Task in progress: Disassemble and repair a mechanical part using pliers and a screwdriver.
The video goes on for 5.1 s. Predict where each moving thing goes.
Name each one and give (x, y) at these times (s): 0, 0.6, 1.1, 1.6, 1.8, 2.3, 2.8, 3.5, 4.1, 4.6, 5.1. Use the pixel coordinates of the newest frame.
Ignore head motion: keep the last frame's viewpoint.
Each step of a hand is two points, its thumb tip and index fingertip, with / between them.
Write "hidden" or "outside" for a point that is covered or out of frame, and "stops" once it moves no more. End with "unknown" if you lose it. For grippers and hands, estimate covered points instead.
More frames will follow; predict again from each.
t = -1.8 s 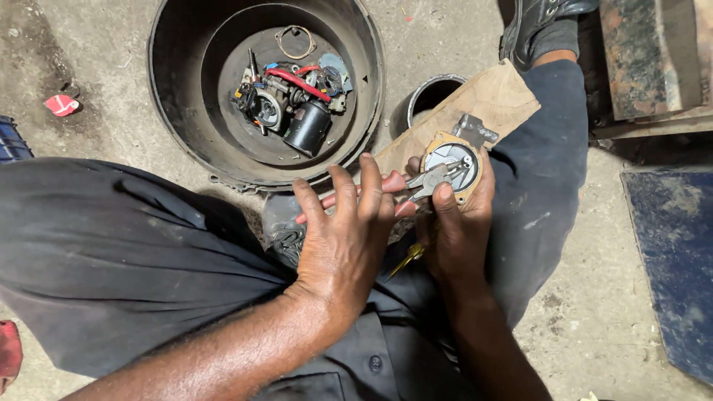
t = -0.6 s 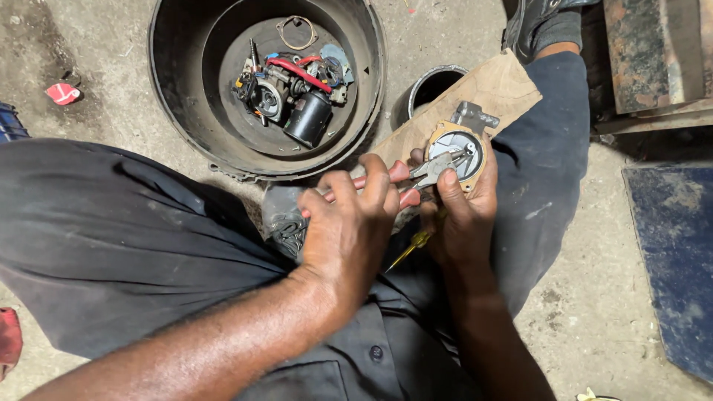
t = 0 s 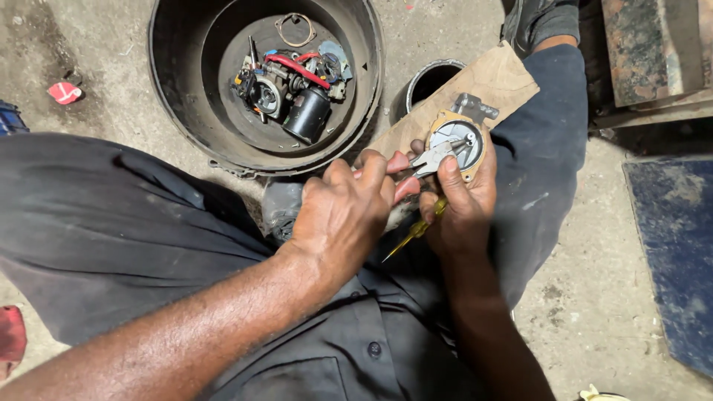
red-handled pliers: (401, 175) (398, 177) (399, 177) (403, 176) (403, 175) (402, 174) (398, 176) (397, 178) (400, 174) (357, 141) (328, 130)
round metal housing with tan gasket: (457, 145) (450, 145) (453, 146) (453, 143) (453, 143) (455, 142) (454, 138) (453, 138) (459, 139) (453, 148) (405, 168)
small bent metal tube: hidden hidden hidden hidden hidden hidden (461, 137) (456, 139) (464, 138) (404, 59) (346, 51)
left hand: (367, 202)/(368, 181) (398, 203)/(374, 157) (392, 200)/(378, 154) (384, 191)/(362, 169) (383, 195)/(365, 169) (382, 203)/(374, 165) (377, 212)/(375, 164) (381, 214)/(373, 171) (371, 205)/(371, 167) (341, 199)/(348, 141) (347, 175)/(339, 146)
right hand: (451, 155)/(464, 118) (444, 162)/(466, 119) (433, 164)/(459, 123) (435, 161)/(464, 119) (435, 159)/(468, 116) (437, 159)/(465, 114) (434, 159)/(471, 115) (433, 159)/(479, 115) (439, 157)/(476, 114) (444, 162)/(463, 126) (404, 187)/(405, 139)

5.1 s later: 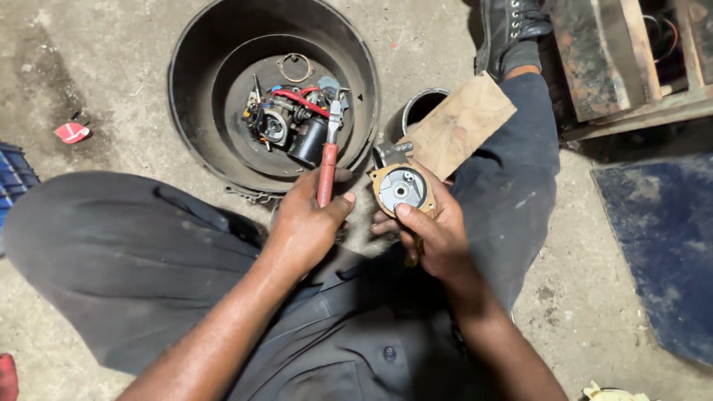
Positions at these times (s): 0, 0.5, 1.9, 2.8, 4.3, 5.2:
red-handled pliers: (329, 159) (324, 154) (362, 145) (414, 176) (401, 167) (401, 167)
round metal housing with tan gasket: (401, 189) (385, 198) (446, 169) (483, 177) (475, 162) (499, 186)
yellow screwdriver: (411, 256) (405, 259) (455, 249) (495, 247) (528, 161) (524, 201)
small bent metal tube: (342, 90) (338, 80) (352, 70) hidden hidden hidden
left hand: (349, 198)/(339, 173) (353, 184)/(348, 161) (407, 175)/(398, 155) (412, 215)/(409, 169) (483, 203)/(470, 131) (514, 189)/(499, 160)
right hand: (402, 206)/(398, 164) (386, 220)/(387, 168) (427, 203)/(457, 143) (506, 176)/(492, 166) (584, 125)/(585, 107) (535, 222)/(519, 191)

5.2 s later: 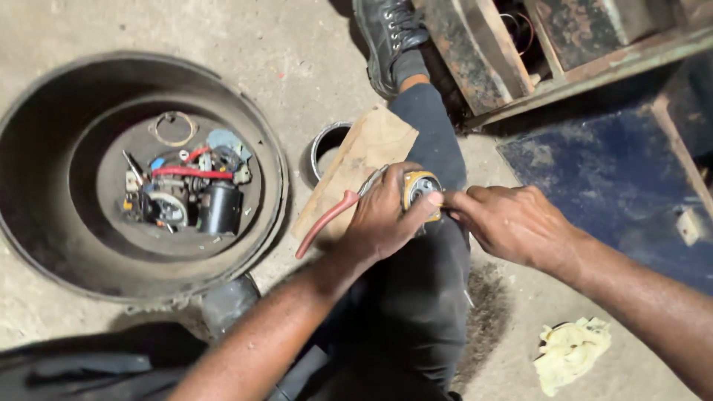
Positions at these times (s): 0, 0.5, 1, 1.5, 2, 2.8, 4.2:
round metal housing with tan gasket: (421, 195) (410, 202) (407, 195) (406, 196) (402, 206) (403, 208) (407, 202)
yellow screwdriver: (446, 202) (430, 209) (422, 209) (419, 214) (434, 217) (422, 215) (417, 223)
left hand: (435, 197)/(414, 168) (393, 169)/(401, 183) (395, 159)/(400, 173) (403, 162)/(398, 174) (392, 171)/(396, 190) (395, 177)/(400, 184) (397, 170)/(401, 179)
right hand: (459, 219)/(439, 193) (442, 214)/(452, 205) (439, 226)/(437, 218) (433, 230)/(433, 223) (446, 237)/(445, 217) (446, 230)/(439, 210) (429, 253)/(434, 223)

